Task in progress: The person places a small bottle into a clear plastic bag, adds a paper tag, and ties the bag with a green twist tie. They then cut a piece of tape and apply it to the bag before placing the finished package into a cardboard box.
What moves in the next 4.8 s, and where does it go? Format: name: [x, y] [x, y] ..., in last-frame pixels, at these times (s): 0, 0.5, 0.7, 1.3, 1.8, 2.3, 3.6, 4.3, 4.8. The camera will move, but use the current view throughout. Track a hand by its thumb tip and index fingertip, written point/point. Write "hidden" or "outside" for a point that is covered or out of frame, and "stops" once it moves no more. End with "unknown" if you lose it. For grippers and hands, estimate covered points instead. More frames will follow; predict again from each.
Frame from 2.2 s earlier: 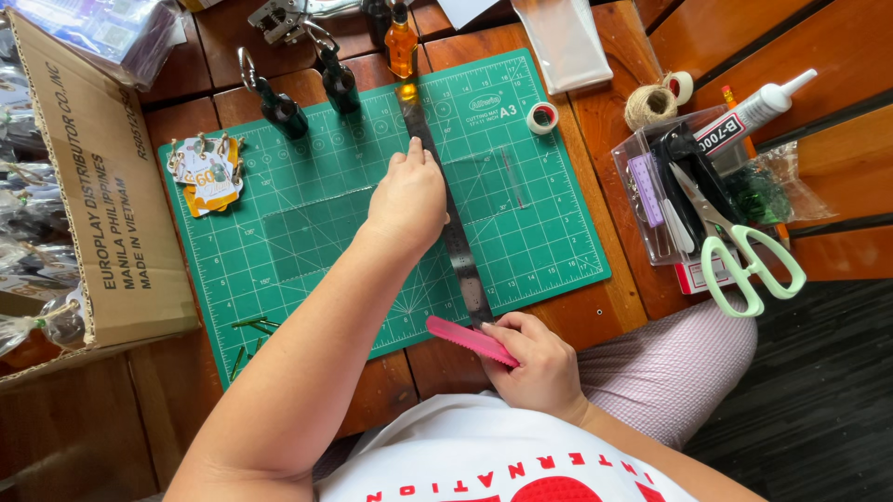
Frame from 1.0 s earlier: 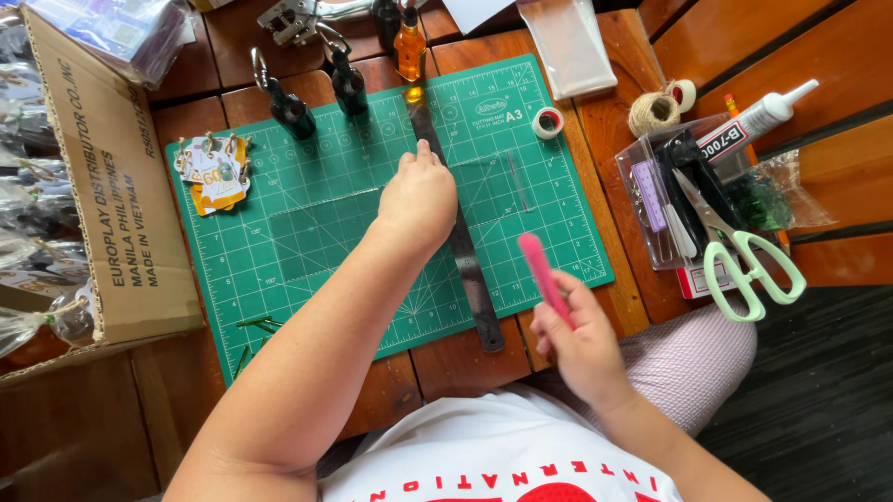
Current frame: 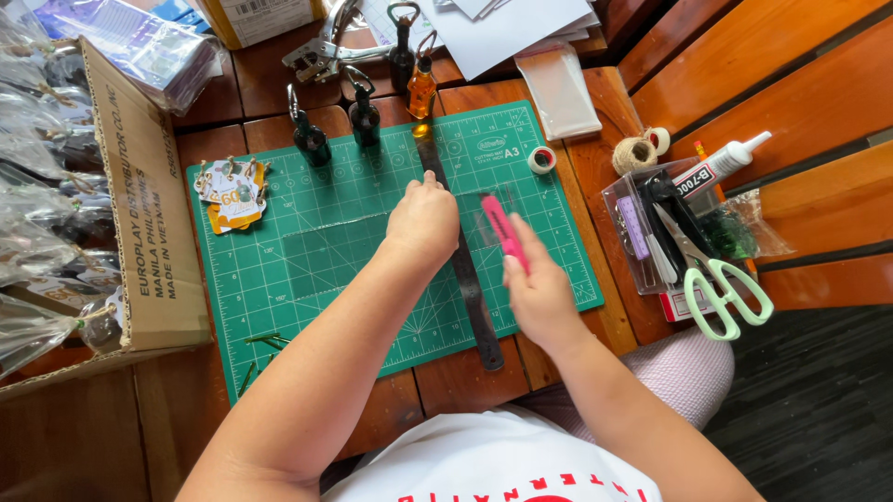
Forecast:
pink utility knife: [507, 237] [467, 225] [465, 230] [467, 249] [490, 292] [633, 244] hidden [599, 238] [599, 238]
metal ruler: [462, 257] [460, 258] [459, 259] [459, 261] [462, 257] [458, 253] [457, 251] [458, 246] [467, 236]
clear plastic bag: [363, 248] [363, 248] [363, 248] [363, 248] [363, 248] [363, 248] [386, 256] [389, 241] [394, 254]
small clear plastic offcut: hidden hidden hidden hidden [504, 218] [504, 218] [527, 201] [543, 231] [543, 231]
left hand: [447, 251]/[432, 190] [453, 255]/[431, 189] [453, 254]/[432, 189] [442, 226]/[431, 194] [440, 236]/[435, 204] [449, 253]/[433, 191] [405, 228]/[399, 223] [382, 187]/[379, 190] [382, 177]/[382, 183]
right hand: [512, 258]/[512, 215] [477, 249]/[471, 204] [472, 253]/[466, 208] [478, 273]/[468, 228] [503, 332]/[493, 285] [631, 251]/[612, 257] [540, 195]/[546, 183] [471, 304]/[476, 242] [495, 290]/[492, 246]

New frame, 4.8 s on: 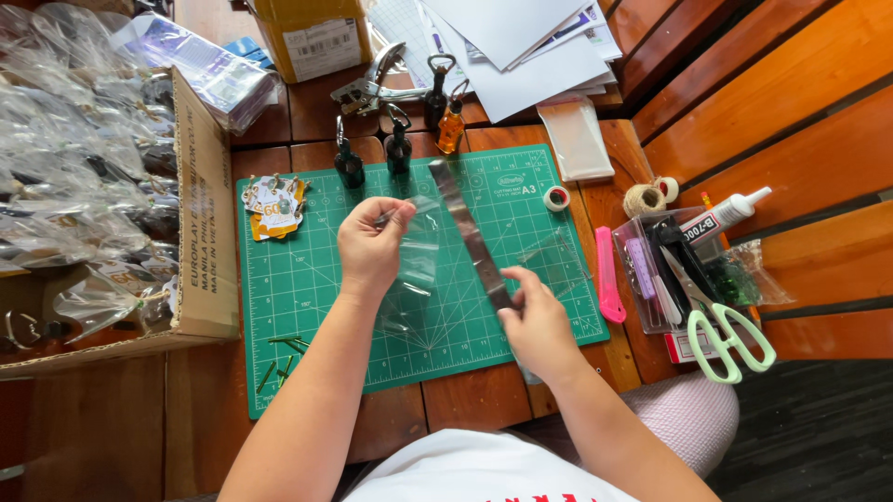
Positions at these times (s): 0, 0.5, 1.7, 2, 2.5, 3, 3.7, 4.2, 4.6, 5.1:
metal ruler: [483, 262] [525, 244] [520, 268] stops
clear plastic bag: [414, 272] [421, 275] [438, 282] [437, 281] [428, 277] [419, 278] [421, 293] stops
small amber bottle opener: [451, 130] [451, 130] [456, 162] [453, 180] [449, 187] [465, 165] [465, 175] [477, 168] [477, 177] [466, 196]
left hand: [412, 202]/[410, 207] [412, 207]/[409, 211] [426, 205]/[436, 218] [426, 205]/[437, 216] [418, 203]/[427, 225] [418, 208]/[419, 216] [417, 206]/[435, 216] [426, 212]/[428, 213] [427, 216]/[437, 221] [426, 212]/[434, 213]
right hand: [505, 315]/[505, 274] [533, 293]/[543, 269] [514, 132]/[507, 120] [508, 141]/[502, 134] [503, 148]/[499, 147] [530, 136]/[529, 126] [526, 142]/[524, 132] [537, 141]/[535, 131] [535, 146]/[533, 134] [524, 154]/[522, 146]

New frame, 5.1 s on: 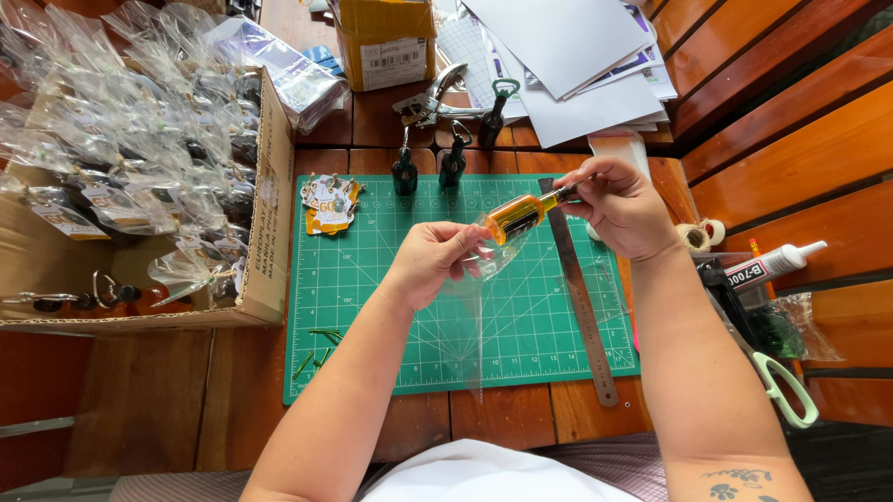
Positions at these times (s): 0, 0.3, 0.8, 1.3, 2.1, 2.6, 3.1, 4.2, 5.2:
clear plastic bag: [469, 303] [473, 304] [474, 308] [480, 303] [486, 254] [479, 213] [481, 208] [465, 158] [492, 215]
small amber bottle opener: [520, 216] [513, 222] [498, 210] [488, 216] [490, 216] [483, 228] [472, 246] [467, 212] [484, 242]
left hand: [480, 227]/[487, 229] [491, 237]/[489, 228] [508, 229]/[481, 188] [458, 195]/[464, 209] [458, 175]/[465, 188] [501, 266]/[496, 228] [503, 268]/[497, 229] [493, 244]/[484, 202] [501, 270]/[492, 242]
right hand: [582, 182]/[581, 175] [563, 177]/[555, 172] [527, 159]/[515, 148] [522, 155]/[509, 141] [482, 184]/[478, 173] [497, 176]/[493, 164] [482, 171]/[496, 187] [487, 240]/[484, 226] [498, 232]/[503, 205]

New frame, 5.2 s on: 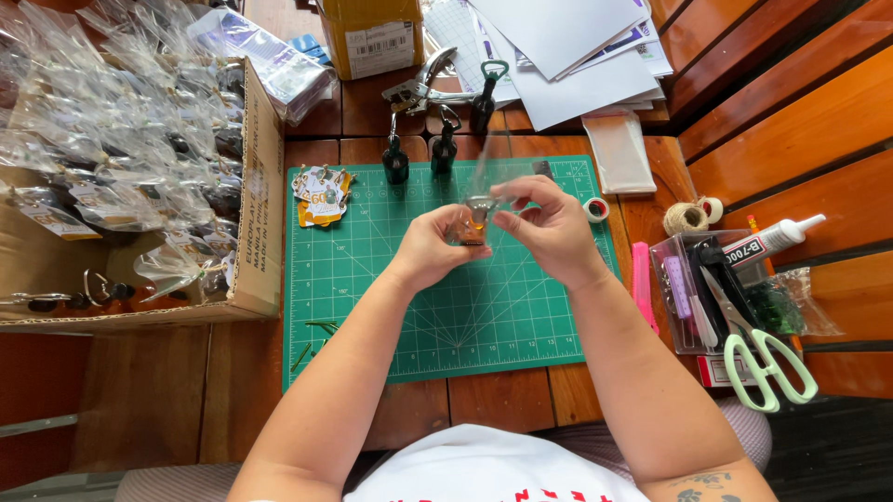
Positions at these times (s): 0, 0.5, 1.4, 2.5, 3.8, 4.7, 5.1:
clear plastic bag: [481, 199] [471, 212] [472, 211] [472, 216] [474, 213] [472, 205] [476, 218]
small amber bottle opener: [474, 227] [467, 238] [471, 238] [472, 241] [471, 244] [470, 252] [470, 243]
left hand: [494, 255]/[483, 227] [480, 266]/[472, 237] [481, 258]/[469, 243] [480, 225]/[477, 198] [492, 232]/[487, 183] [512, 235]/[493, 215] [466, 251]/[456, 200]
right hand: [488, 216]/[492, 189] [486, 218]/[491, 206] [483, 218]/[485, 208] [498, 216]/[505, 210] [498, 207]/[508, 158] [482, 184]/[492, 193] [521, 240]/[523, 184]

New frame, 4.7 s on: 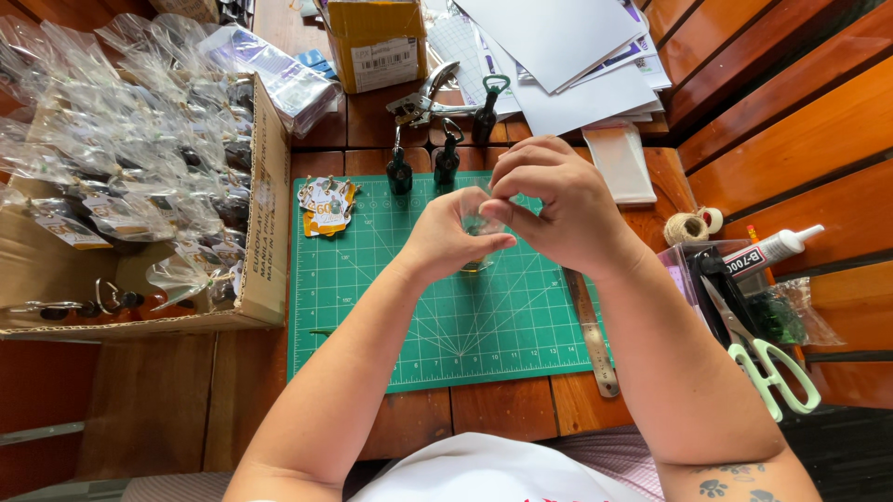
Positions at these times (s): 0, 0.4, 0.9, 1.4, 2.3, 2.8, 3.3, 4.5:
clear plastic bag: [476, 216] [479, 229] [481, 226] [481, 224] [480, 228] [481, 229] [483, 225] [472, 244]
left hand: [514, 246]/[496, 226] [470, 262]/[460, 211] [475, 243]/[474, 215] [490, 245]/[483, 200] [482, 226]/[483, 213] [484, 224]/[485, 215] [486, 234]/[481, 199] [474, 214]/[484, 222]
right hand: [485, 197]/[495, 205] [524, 250]/[525, 195] [496, 230]/[498, 215] [489, 225]/[495, 213] [485, 227]/[491, 215] [489, 226]/[493, 218] [492, 227]/[495, 215] [501, 266]/[506, 261]

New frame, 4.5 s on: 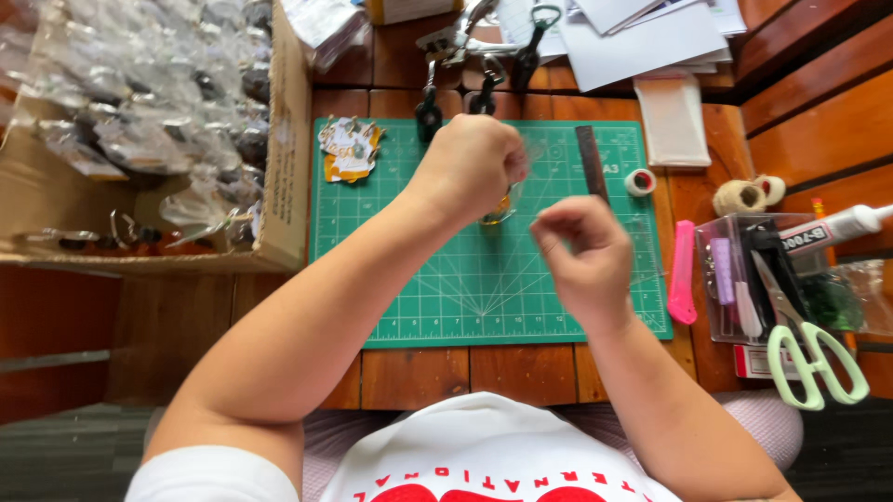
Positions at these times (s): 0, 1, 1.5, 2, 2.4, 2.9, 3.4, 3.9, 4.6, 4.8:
clear plastic bag: [505, 198] [492, 205] [489, 201] [495, 193] [496, 196] [504, 188] [508, 184] [512, 180] [519, 179] [519, 181]
small amber bottle opener: [498, 208] [483, 220] [482, 216] [487, 214] [488, 212] [496, 211] [497, 211] [504, 209] [512, 205] [506, 202]
green twist tie: hidden hidden hidden [514, 206] [513, 184] [517, 177] [516, 183] [515, 183] [520, 189] [517, 190]
left hand: [511, 165]/[521, 174] [516, 190]/[511, 192] [507, 188]/[505, 184] [507, 186]/[497, 177] [497, 171]/[510, 187] [498, 175]/[504, 183] [500, 181]/[502, 171] [502, 181]/[504, 181] [508, 190]/[519, 170] [532, 200]/[521, 169]
right hand: [537, 224]/[544, 219] [388, 273]/[386, 273] [385, 272]/[384, 272] [514, 217]/[514, 212] [507, 184]/[523, 190] [513, 174]/[551, 152] [526, 176]/[556, 98] [529, 182]/[546, 101] [528, 191]/[547, 122] [532, 191]/[541, 133]

